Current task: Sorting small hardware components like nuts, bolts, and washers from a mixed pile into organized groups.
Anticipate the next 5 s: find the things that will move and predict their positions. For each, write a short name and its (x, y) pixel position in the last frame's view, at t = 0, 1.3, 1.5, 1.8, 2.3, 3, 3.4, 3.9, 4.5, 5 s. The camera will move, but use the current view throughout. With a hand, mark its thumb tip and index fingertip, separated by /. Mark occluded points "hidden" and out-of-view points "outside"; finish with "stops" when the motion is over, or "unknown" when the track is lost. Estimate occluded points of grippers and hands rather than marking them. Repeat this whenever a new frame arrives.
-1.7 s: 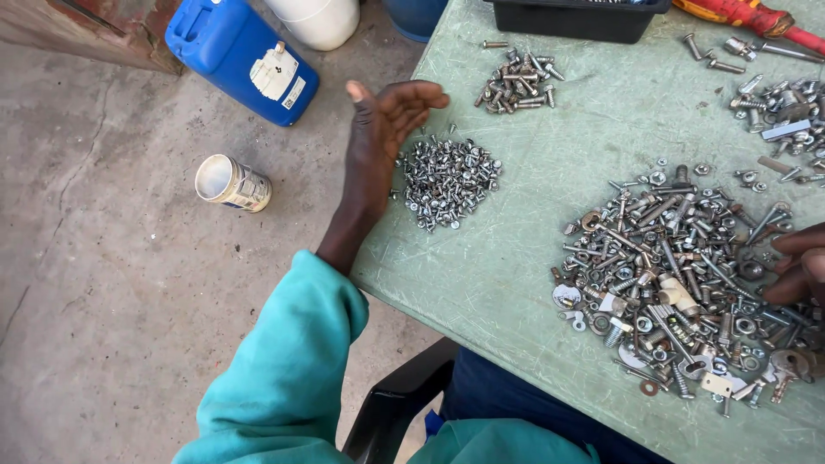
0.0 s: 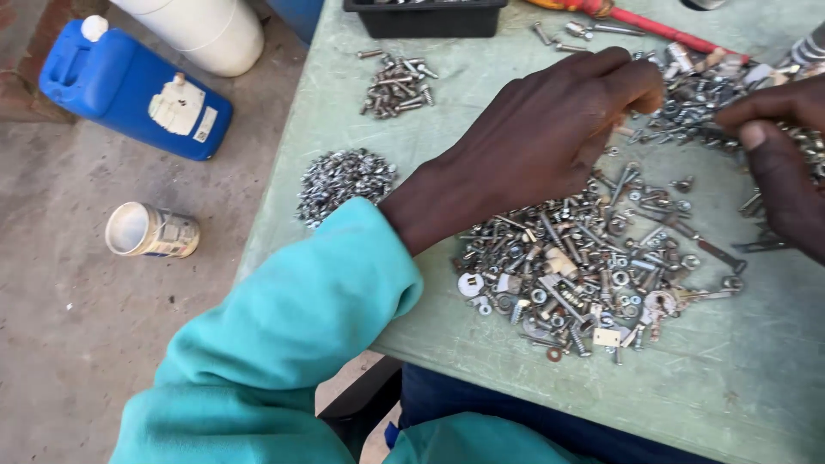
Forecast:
flat T-shaped metal piece: (722, 256) (722, 256) (722, 256) (722, 256) (722, 256) (722, 256) (722, 256) (670, 266) (666, 286) (666, 286)
left hand: (583, 134)/(635, 116) (557, 127)/(622, 90) (564, 122)/(599, 99) (574, 88)/(592, 77) (599, 32)/(576, 73) (599, 95)/(614, 91) (617, 153)/(584, 152) (628, 157)/(585, 156) (625, 160)/(579, 159) (554, 136)/(612, 110)
right hand: (757, 128)/(729, 119) (703, 176)/(659, 160) (688, 179)/(655, 163) (720, 155)/(685, 136) (686, 183)/(656, 137) (693, 200)/(632, 163) (737, 191)/(701, 161) (743, 199)/(690, 167) (708, 214)/(665, 206) (686, 174)/(637, 136)

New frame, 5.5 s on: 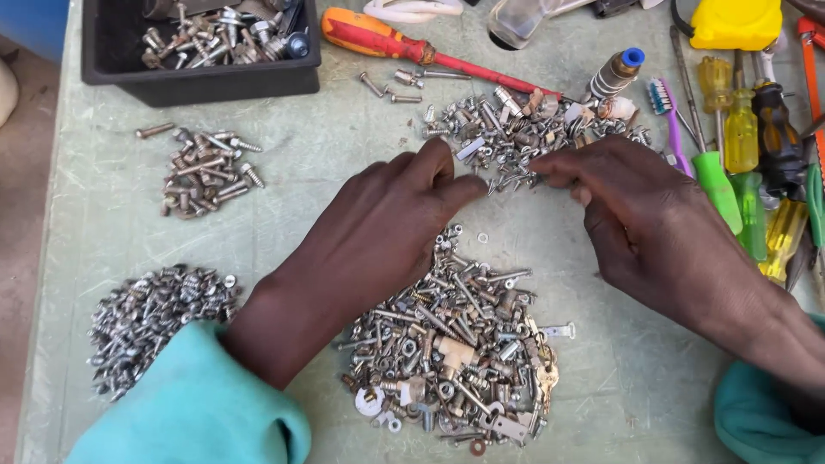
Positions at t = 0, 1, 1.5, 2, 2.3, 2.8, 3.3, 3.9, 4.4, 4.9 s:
small silver screw: hidden hidden hidden (502, 220) (502, 219) (612, 182) hidden hidden hidden hidden
left hand: (407, 228)/(473, 198) (483, 185)/(506, 172) (501, 196)/(502, 192) (490, 227)/(489, 218) (455, 200)/(471, 177) (456, 198)/(472, 186) (473, 193)/(532, 167) (482, 184)/(492, 180) (506, 222)/(495, 191) (479, 208)/(477, 195)
right hand: (604, 207)/(535, 171) (534, 208)/(540, 181) (600, 170)/(589, 178) (555, 212)/(544, 191) (509, 238)/(505, 211) (657, 173)/(604, 178) (655, 124)/(623, 173) (554, 183)/(523, 150) (550, 183)/(533, 168) (567, 191)/(558, 181)

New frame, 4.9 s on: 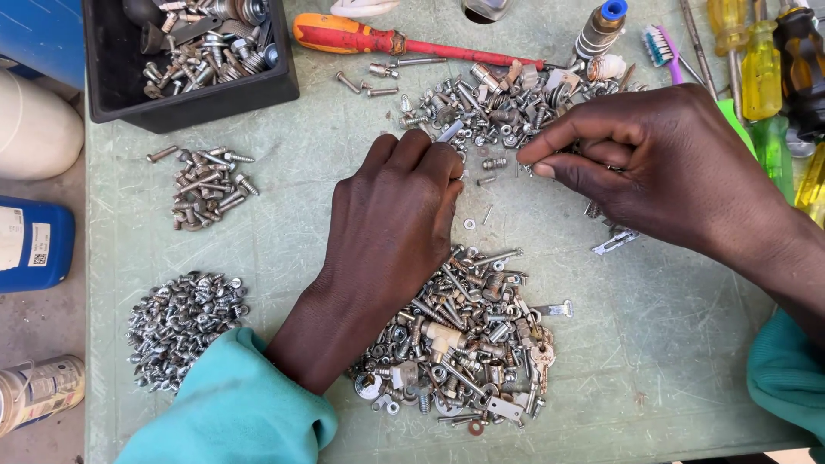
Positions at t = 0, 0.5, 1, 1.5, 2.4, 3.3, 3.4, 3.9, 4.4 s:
short ribbed metal fitting: (494, 164) (494, 164) (494, 164) (494, 164) (494, 164) (479, 182) (473, 208) stops
small silver screw: (530, 169) (547, 161) (553, 221) hidden hidden hidden hidden hidden hidden
left hand: (455, 195)/(449, 181) (471, 181)/(460, 180) (544, 210)/(542, 194) (387, 188)/(434, 156) (382, 212)/(442, 151) (383, 212)/(463, 161) (396, 213)/(480, 158) (394, 201)/(460, 160) (446, 195)/(467, 180)
right hand: (539, 168)/(528, 159) (559, 156)/(550, 162) (549, 168)/(523, 224) (570, 146)/(550, 180) (566, 151)/(549, 183) (551, 199)/(501, 181) (560, 181)/(514, 166) (568, 189)/(520, 167) (559, 184)/(536, 166)

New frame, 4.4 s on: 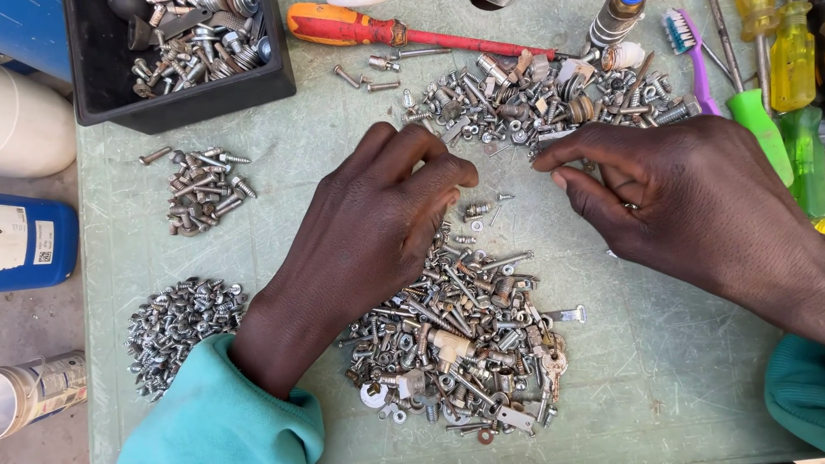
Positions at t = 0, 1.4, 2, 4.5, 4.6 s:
left hand: (450, 196)/(472, 180) (476, 223)/(456, 215) (415, 194)/(472, 162) (74, 355)/(100, 290) (240, 347)/(251, 289)
right hand: (569, 181)/(544, 162) (581, 135)/(555, 194) (584, 114)/(617, 189) (710, 13)/(626, 76) (712, 19)/(638, 75)

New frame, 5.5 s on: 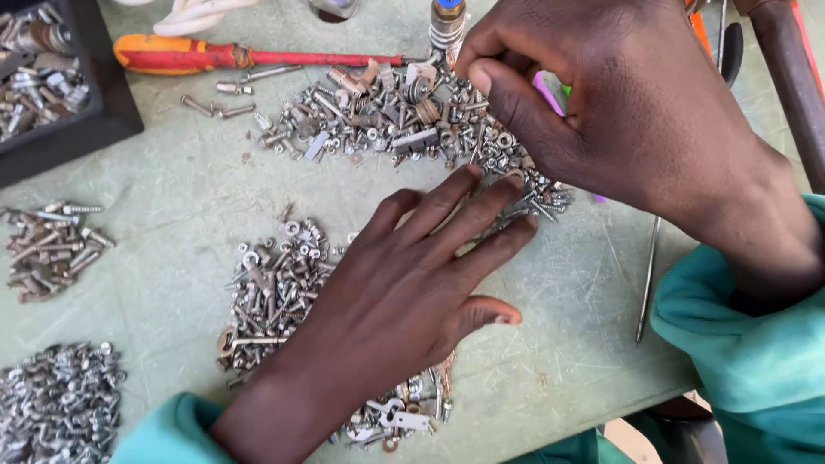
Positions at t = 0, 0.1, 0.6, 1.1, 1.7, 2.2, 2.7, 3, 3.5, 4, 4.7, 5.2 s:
small silver screw: hidden hidden hidden hidden hidden hidden hidden hidden hidden hidden (477, 189) (427, 194)
left hand: (516, 314)/(525, 222) (520, 309)/(522, 217) (508, 285)/(515, 210) (477, 223)/(501, 206) (394, 198)/(385, 211) (323, 193)/(298, 176) (345, 206)/(335, 200) (354, 211)/(348, 216) (351, 213)/(354, 197) (342, 208)/(346, 183) (368, 225)/(355, 219) (411, 251)/(401, 236)
right hand: (479, 63)/(473, 82) (478, 68)/(468, 84) (494, 71)/(477, 85) (491, 70)/(485, 83) (486, 95)/(486, 103) (464, 159)/(448, 150) (492, 158)/(452, 169) (496, 175)/(437, 181) (483, 184)/(470, 176) (483, 164)/(452, 169) (465, 178)/(468, 180) (444, 187)/(434, 202)

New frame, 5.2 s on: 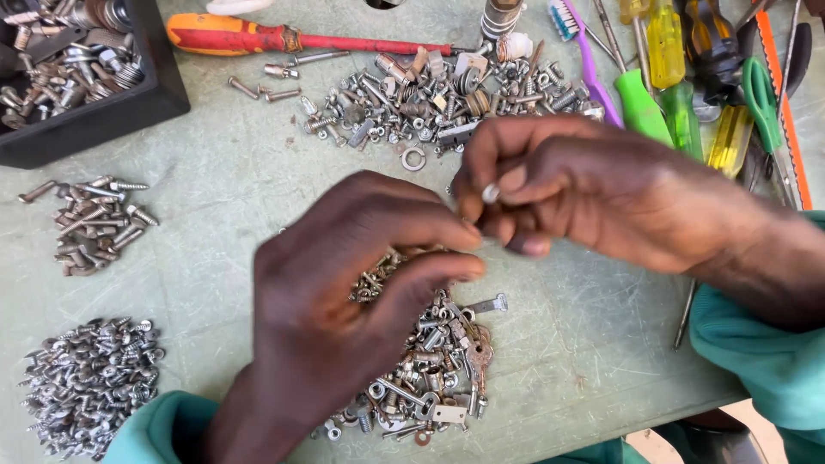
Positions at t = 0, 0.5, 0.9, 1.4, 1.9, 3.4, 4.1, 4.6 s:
pointed flat metal blade: (493, 235) (493, 240) (492, 244) (478, 254) hidden hidden hidden hidden
left hand: (484, 255)/(475, 238) (518, 280)/(507, 220) (478, 283)/(462, 244) (418, 231)/(420, 223) (389, 211)/(391, 207) (479, 271)/(455, 251) (444, 268)/(447, 283) (398, 247)/(386, 226)
right hand: (511, 187)/(498, 202) (545, 90)/(529, 162) (540, 239)/(539, 223) (592, 199)/(592, 182) (469, 273)/(453, 267) (525, 240)/(508, 239) (519, 256)/(501, 257) (515, 256)/(499, 243)

